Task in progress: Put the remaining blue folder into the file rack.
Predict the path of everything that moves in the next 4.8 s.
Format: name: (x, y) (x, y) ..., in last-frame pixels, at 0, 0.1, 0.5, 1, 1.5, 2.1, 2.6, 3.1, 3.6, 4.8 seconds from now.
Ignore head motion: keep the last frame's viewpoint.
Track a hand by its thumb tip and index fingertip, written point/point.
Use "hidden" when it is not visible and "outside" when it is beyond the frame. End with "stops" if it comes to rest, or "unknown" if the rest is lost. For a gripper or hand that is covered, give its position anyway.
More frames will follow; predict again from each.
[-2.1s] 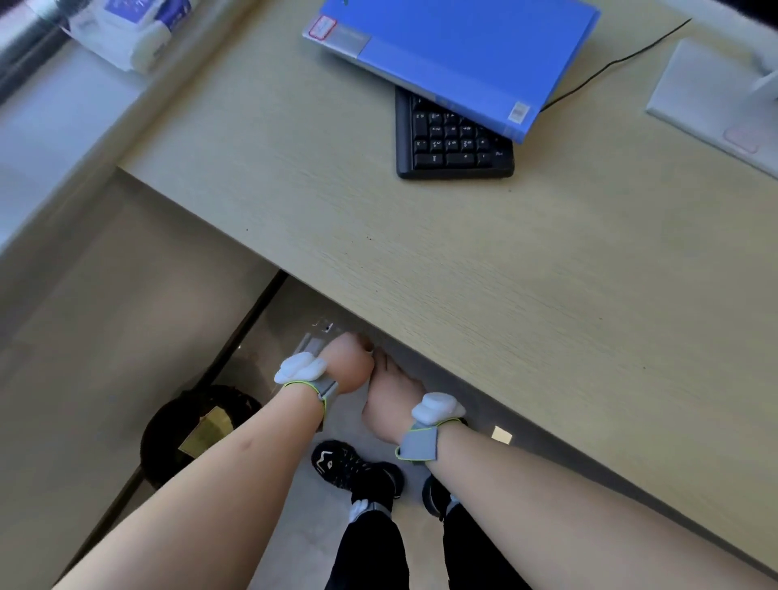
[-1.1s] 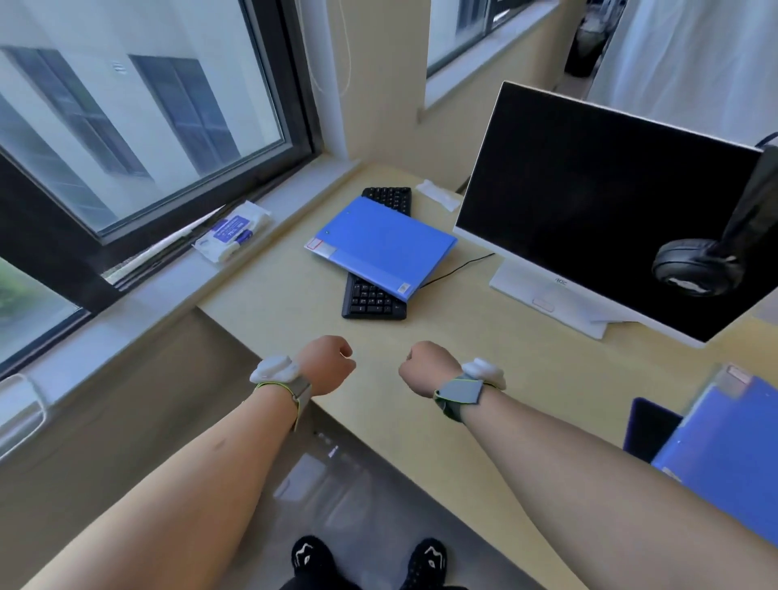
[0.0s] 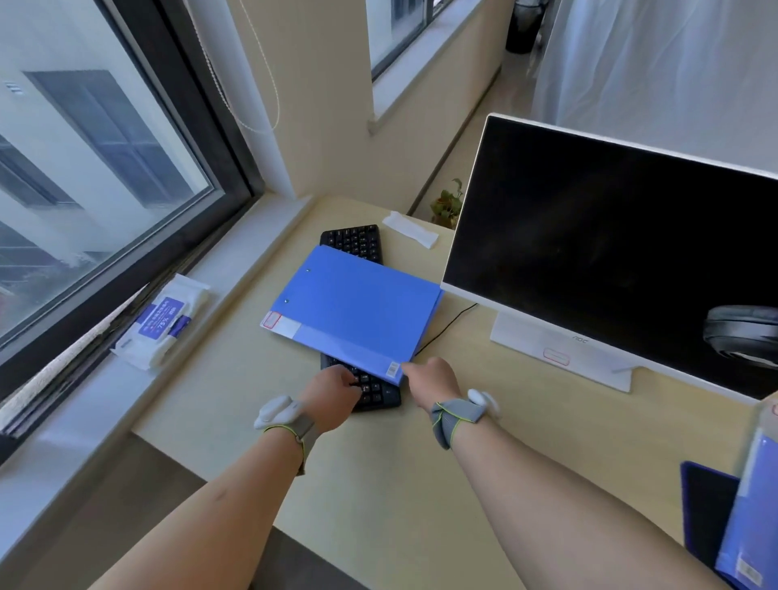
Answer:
blue folder: (355, 310) (355, 311) (353, 309) (365, 328) (536, 464) outside outside hidden hidden hidden
left hand: (353, 390)/(351, 389) (351, 384)/(348, 384) (358, 356)/(356, 375) (366, 370)/(366, 358) (526, 540)/(533, 510) outside outside unknown
right hand: (402, 370)/(415, 381) (401, 362)/(410, 370) (383, 352)/(386, 361) (421, 401)/(428, 399) (724, 551)/(743, 533) outside unknown

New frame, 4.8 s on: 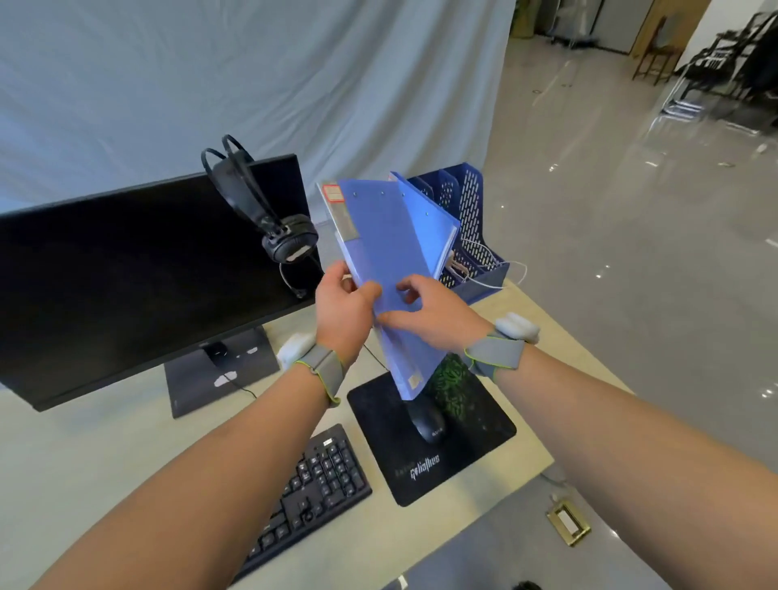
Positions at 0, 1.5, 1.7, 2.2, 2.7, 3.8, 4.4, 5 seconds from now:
blue folder: (387, 274) (598, 219) (567, 200) (504, 171) (480, 190) (495, 215) hidden hidden
left hand: (374, 293)/(372, 279) (524, 269)/(522, 277) (506, 259)/(505, 268) (482, 255)/(480, 261) (466, 268)/(466, 275) (354, 446)/(352, 455) outside outside
right hand: (378, 315)/(396, 290) (569, 233)/(578, 245) (543, 227)/(542, 242) (475, 205)/(483, 228) (455, 240)/(464, 257) (397, 412)/(419, 413) outside outside

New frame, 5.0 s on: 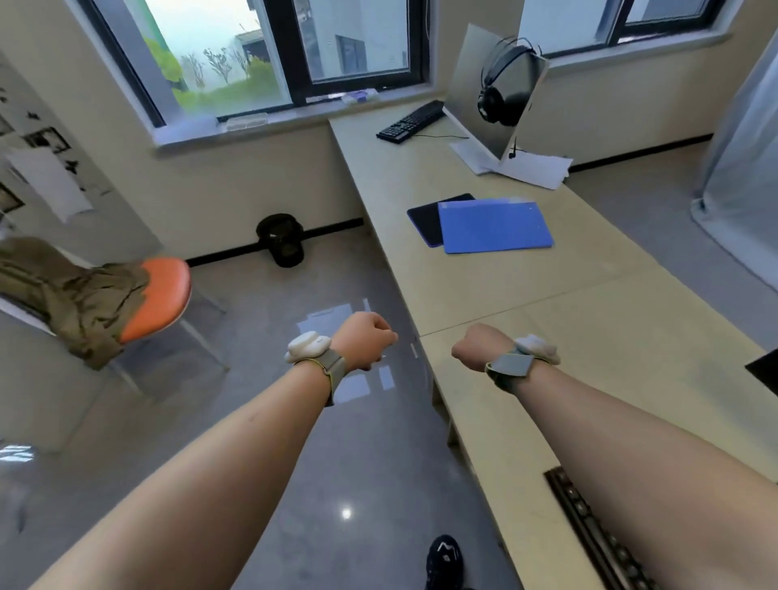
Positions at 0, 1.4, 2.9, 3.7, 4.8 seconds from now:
blue folder: (495, 225) (500, 255) (481, 248) (487, 272) outside
left hand: (392, 334)/(391, 338) (432, 203)/(429, 200) (441, 188)/(439, 187) (395, 241)/(401, 240) outside
right hand: (467, 351)/(472, 360) (466, 238)/(472, 238) (469, 246)/(482, 255) (472, 252)/(478, 248) outside

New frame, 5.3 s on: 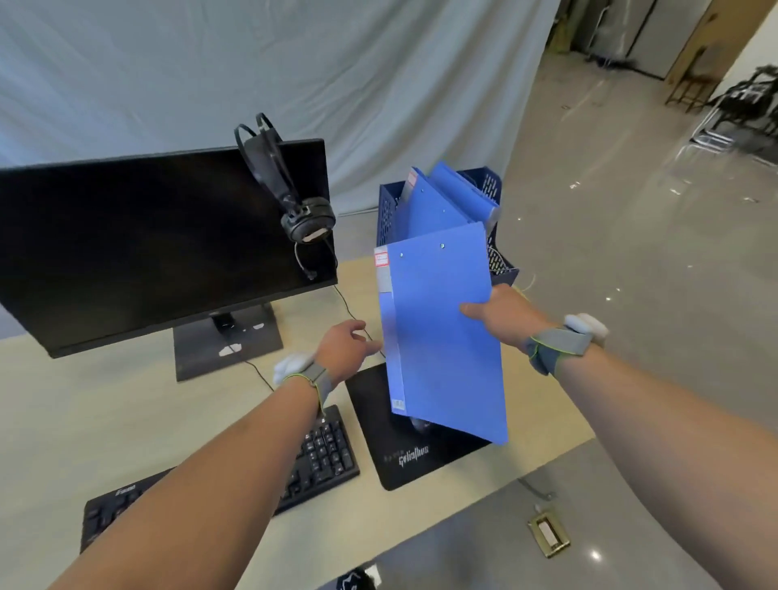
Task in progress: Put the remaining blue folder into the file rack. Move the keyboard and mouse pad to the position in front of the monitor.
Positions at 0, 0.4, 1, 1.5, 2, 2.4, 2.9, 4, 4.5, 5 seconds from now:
blue folder: (441, 328) (505, 297) (579, 271) (555, 191) (489, 185) (466, 174) (472, 190) (471, 222) hidden hidden
left hand: (380, 342)/(365, 327) (440, 310)/(428, 304) (508, 281)/(491, 271) (469, 252)/(457, 250) (435, 224)/(424, 242) (424, 233)/(418, 247) (439, 231)/(434, 240) (377, 348)/(364, 348) outside outside
right hand: (459, 305)/(454, 302) (530, 286)/(529, 292) (562, 256)/(558, 265) (517, 201)/(545, 198) (467, 194)/(480, 209) (443, 210)/(439, 224) (433, 252)/(441, 264) (395, 348)/(400, 354) outside outside

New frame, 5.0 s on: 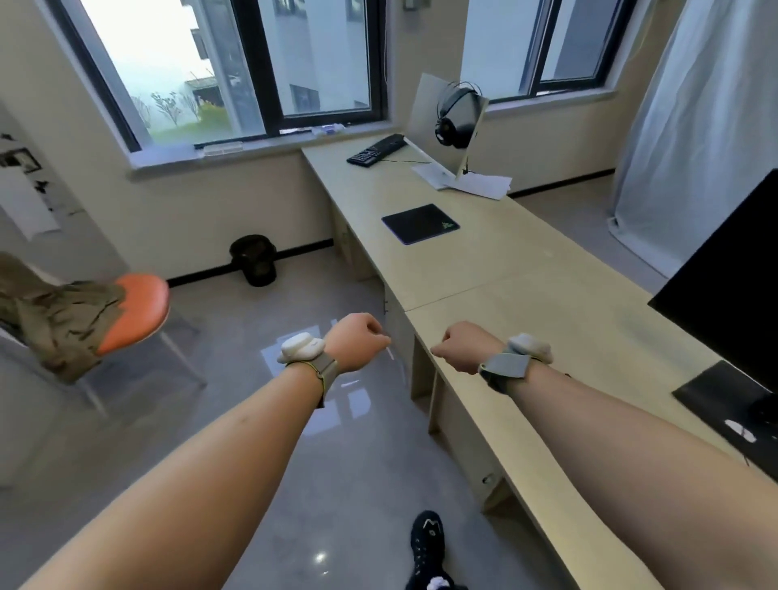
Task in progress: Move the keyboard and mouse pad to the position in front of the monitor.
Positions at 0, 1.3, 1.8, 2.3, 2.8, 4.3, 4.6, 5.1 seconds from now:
black keyboard: (377, 150) (377, 150) (377, 150) (377, 150) (380, 144) (386, 162) (377, 175) (379, 187)
left hand: (388, 336)/(382, 332) (291, 161)/(288, 164) (316, 135)/(314, 138) (339, 140)/(338, 142) (353, 147)/(353, 145) (365, 140)/(376, 131) (359, 162)/(391, 145) (359, 177)/(395, 162)
right hand: (440, 350)/(453, 363) (336, 173)/(338, 175) (352, 151)/(351, 149) (364, 157)/(363, 155) (365, 162)/(366, 158) (393, 158)/(395, 159) (397, 171)/(396, 171) (405, 186)/(403, 186)

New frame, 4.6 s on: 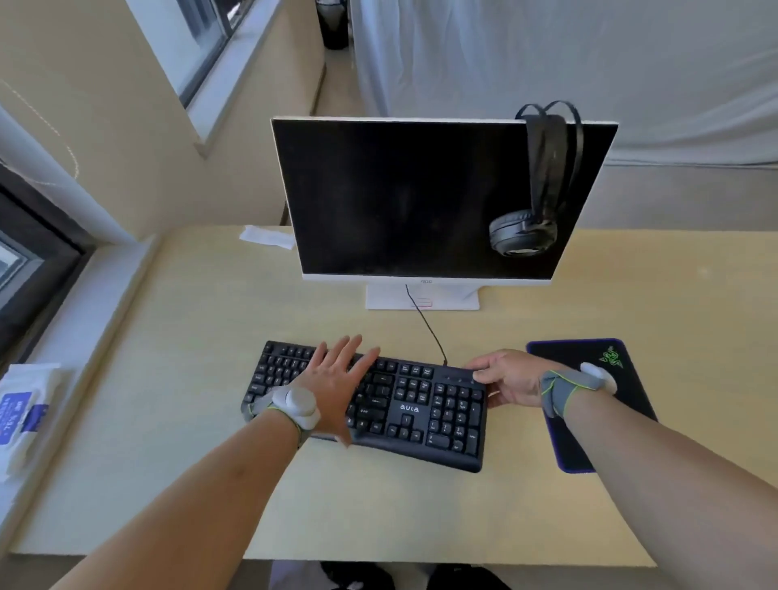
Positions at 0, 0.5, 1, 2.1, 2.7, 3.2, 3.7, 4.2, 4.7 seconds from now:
black keyboard: (367, 403) (405, 418) (400, 416) (398, 419) (404, 416) stops
left hand: (354, 444)/(373, 342) (412, 472)/(429, 363) (423, 467)/(433, 369) (426, 468)/(432, 369) (433, 465)/(438, 366) (432, 464)/(435, 366) (433, 461)/(439, 364) (435, 460)/(436, 365) (436, 453)/(424, 366)
right hand: (474, 379)/(457, 378) (519, 386)/(500, 386) (498, 409)/(513, 363) (549, 425)/(565, 402) (551, 426)/(582, 415) (519, 440)/(528, 384) (516, 451)/(516, 373) (517, 446)/(517, 373) (527, 448)/(523, 379)

